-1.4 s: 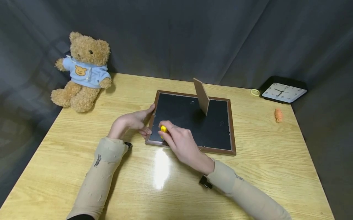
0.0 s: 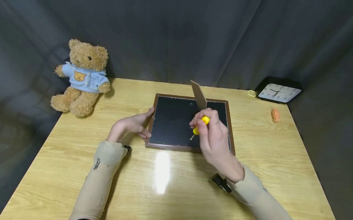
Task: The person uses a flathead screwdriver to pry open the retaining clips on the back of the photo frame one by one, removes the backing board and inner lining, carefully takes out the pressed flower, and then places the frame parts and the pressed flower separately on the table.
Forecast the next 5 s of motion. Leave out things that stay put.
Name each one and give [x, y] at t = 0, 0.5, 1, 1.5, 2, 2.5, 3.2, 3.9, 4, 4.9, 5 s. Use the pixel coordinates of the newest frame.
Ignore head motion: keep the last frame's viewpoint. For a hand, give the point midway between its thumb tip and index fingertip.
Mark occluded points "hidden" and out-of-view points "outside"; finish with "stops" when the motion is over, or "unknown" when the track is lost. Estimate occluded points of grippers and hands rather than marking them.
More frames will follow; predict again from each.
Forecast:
yellow-handled flathead screwdriver: [199, 128] [212, 108] [189, 131] [182, 141] [220, 141] [242, 149] [244, 145] [245, 126] [244, 124] [232, 111] [231, 111]
brown photo frame with black backing and stand: [191, 123] [191, 123] [191, 123] [191, 123] [191, 123] [191, 124] [190, 127] [192, 130] stops
left hand: [153, 121] [153, 122] [154, 122] [153, 122] [153, 110] [157, 101] [153, 109] [151, 132] [152, 133] [161, 138] [162, 140]
right hand: [199, 118] [203, 100] [174, 127] [171, 139] [215, 138] [235, 148] [237, 145] [241, 127] [240, 124] [227, 110] [227, 109]

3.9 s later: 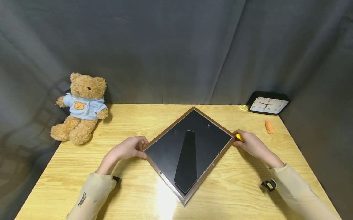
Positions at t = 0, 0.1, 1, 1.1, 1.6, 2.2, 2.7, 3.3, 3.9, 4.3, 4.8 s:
yellow-handled flathead screwdriver: [241, 139] [240, 137] [226, 126] [225, 126] [221, 125] [219, 125] [192, 132] [185, 141] stops
left hand: [149, 153] [150, 155] [160, 159] [161, 161] [163, 166] [163, 145] stops
right hand: [237, 141] [235, 138] [222, 125] [221, 125] [218, 124] [216, 116] [202, 131] [197, 144] stops

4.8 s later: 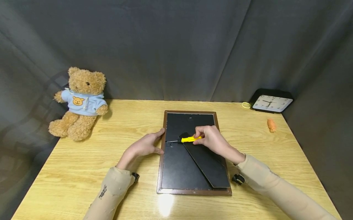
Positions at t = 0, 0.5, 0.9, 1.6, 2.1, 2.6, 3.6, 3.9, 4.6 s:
yellow-handled flathead screwdriver: [185, 140] [185, 140] [185, 140] [185, 139] [183, 138] [176, 133] [167, 132] [174, 134] [173, 131]
right hand: [197, 143] [198, 144] [199, 144] [197, 142] [192, 139] [179, 132] [166, 132] [177, 133] [174, 128]

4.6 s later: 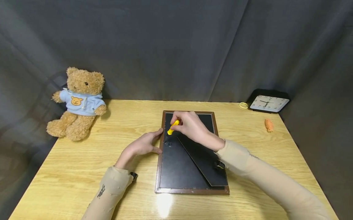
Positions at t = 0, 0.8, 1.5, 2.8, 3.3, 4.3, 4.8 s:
yellow-handled flathead screwdriver: [172, 130] [161, 130] [174, 132] [178, 137] [204, 131] [245, 158] [237, 166]
left hand: [164, 141] [166, 142] [164, 141] [162, 136] [165, 122] stops
right hand: [173, 128] [157, 127] [177, 131] [181, 135] [213, 132] [238, 172] [232, 185]

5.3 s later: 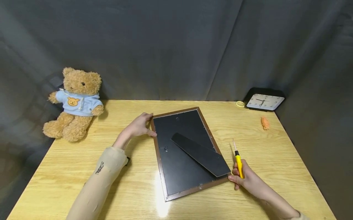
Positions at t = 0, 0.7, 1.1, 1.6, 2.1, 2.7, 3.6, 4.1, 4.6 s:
yellow-handled flathead screwdriver: [238, 158] [242, 130] [238, 120] [232, 111] [233, 107] [201, 127] [176, 134] [175, 133] [173, 132]
brown photo frame with black backing and stand: [185, 149] [191, 148] [193, 149] [192, 147] stops
left hand: [156, 125] [148, 146] [152, 154] [155, 164] [151, 155] [157, 134] [156, 138] stops
right hand: [234, 174] [240, 144] [238, 132] [232, 122] [233, 116] [210, 127] [184, 135] [184, 134] [181, 132]

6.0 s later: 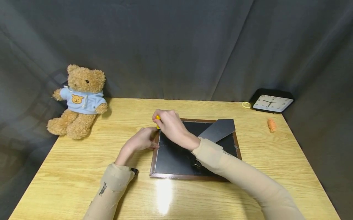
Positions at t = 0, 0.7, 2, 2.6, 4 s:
yellow-handled flathead screwdriver: [158, 123] [168, 123] [275, 165] [272, 168] hidden
left hand: [161, 142] [160, 137] [160, 137] [158, 143] [152, 158]
right hand: [154, 120] [169, 119] [288, 174] [281, 175] [236, 126]

